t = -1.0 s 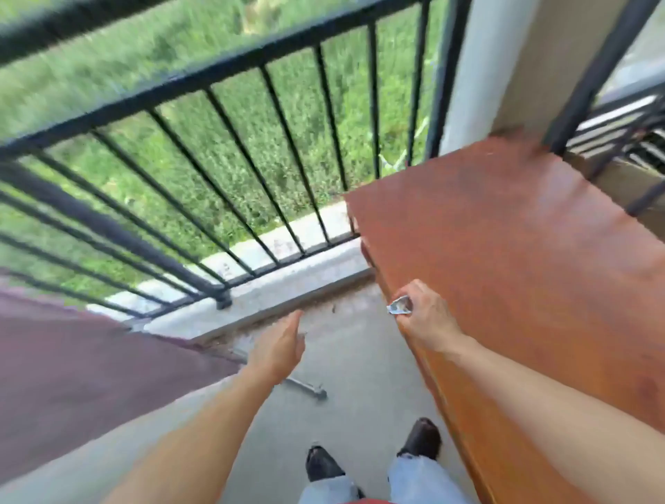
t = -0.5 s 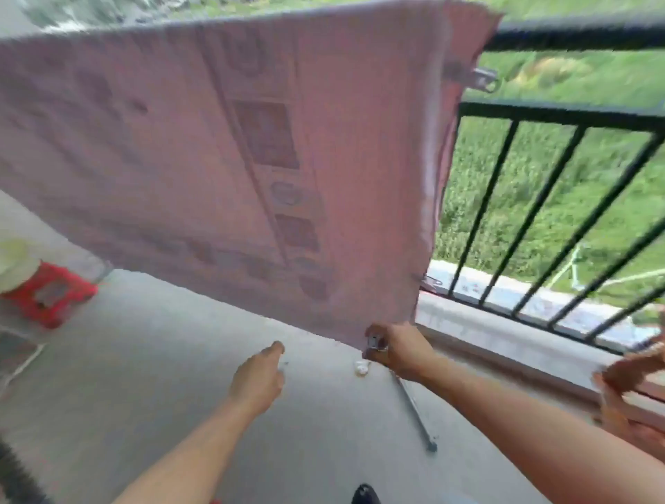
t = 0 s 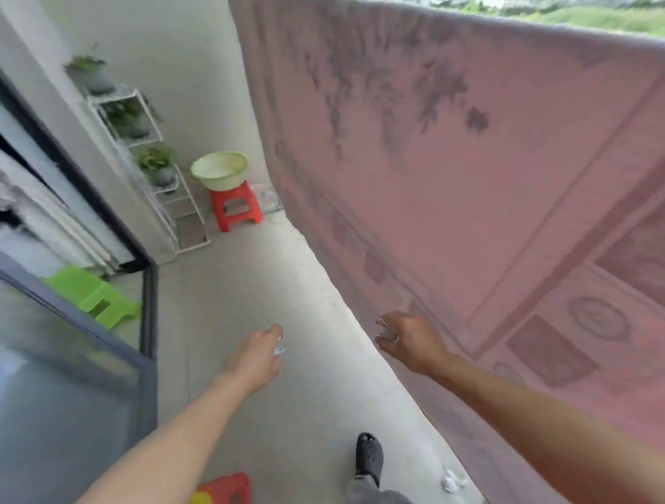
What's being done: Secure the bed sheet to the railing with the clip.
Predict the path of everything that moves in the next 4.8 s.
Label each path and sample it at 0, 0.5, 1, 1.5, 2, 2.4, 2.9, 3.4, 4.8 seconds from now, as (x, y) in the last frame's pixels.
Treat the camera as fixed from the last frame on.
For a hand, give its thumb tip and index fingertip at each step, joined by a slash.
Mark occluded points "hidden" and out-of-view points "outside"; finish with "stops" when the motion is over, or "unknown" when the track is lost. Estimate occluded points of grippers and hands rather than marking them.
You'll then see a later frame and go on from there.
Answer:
gray plastic clip: (386, 330) (279, 210) (235, 156) (230, 118) (230, 79) outside outside outside outside
gray plastic clip: (279, 350) (211, 241) (178, 164) (180, 118) (187, 85) (206, 49) (229, 3) (237, 15) (236, 24)
left hand: (273, 355)/(277, 340) (212, 239)/(210, 233) (176, 162)/(178, 158) (179, 116)/(180, 113) (183, 85)/(187, 83) (212, 38)/(213, 35) outside (239, 7)/(250, 3) (242, 9)/(241, 12)
right hand: (379, 339)/(382, 328) (276, 208)/(274, 203) (231, 152)/(229, 149) (227, 113)/(227, 111) (225, 75)/(225, 72) outside outside outside outside

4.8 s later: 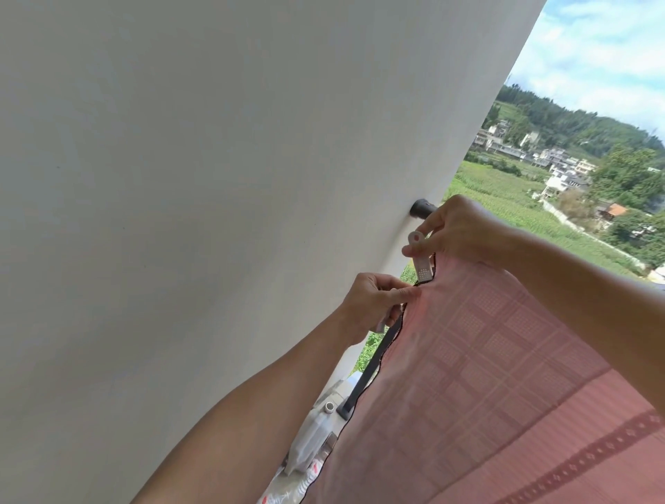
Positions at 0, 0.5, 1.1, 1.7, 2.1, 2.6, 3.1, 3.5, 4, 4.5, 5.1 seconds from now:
gray plastic clip: (421, 257) (429, 270) (429, 275) (425, 270) stops
gray plastic clip: (380, 323) (380, 319) (372, 328) (300, 388) (324, 402) (355, 417) (433, 409) (430, 409) (359, 371) (339, 393) (347, 421)
left hand: (420, 292)/(415, 299) (418, 286)/(417, 291) (410, 297)/(408, 299) (305, 373)/(313, 365) (330, 416)/(332, 396) (348, 426)/(335, 408) (369, 405)/(376, 369) (356, 396)/(361, 395) (359, 405)/(360, 414) (346, 421)/(341, 440) (340, 426)/(339, 423)
right hand: (398, 253)/(411, 245) (406, 255)/(422, 253) (415, 279)/(419, 257) (385, 348)/(385, 334) (375, 395)/(375, 385) (365, 410)/(366, 409) (425, 398)/(433, 397) (420, 403)/(429, 396) (352, 376)/(349, 356) (342, 397)/(335, 385) (339, 415)/(339, 408)

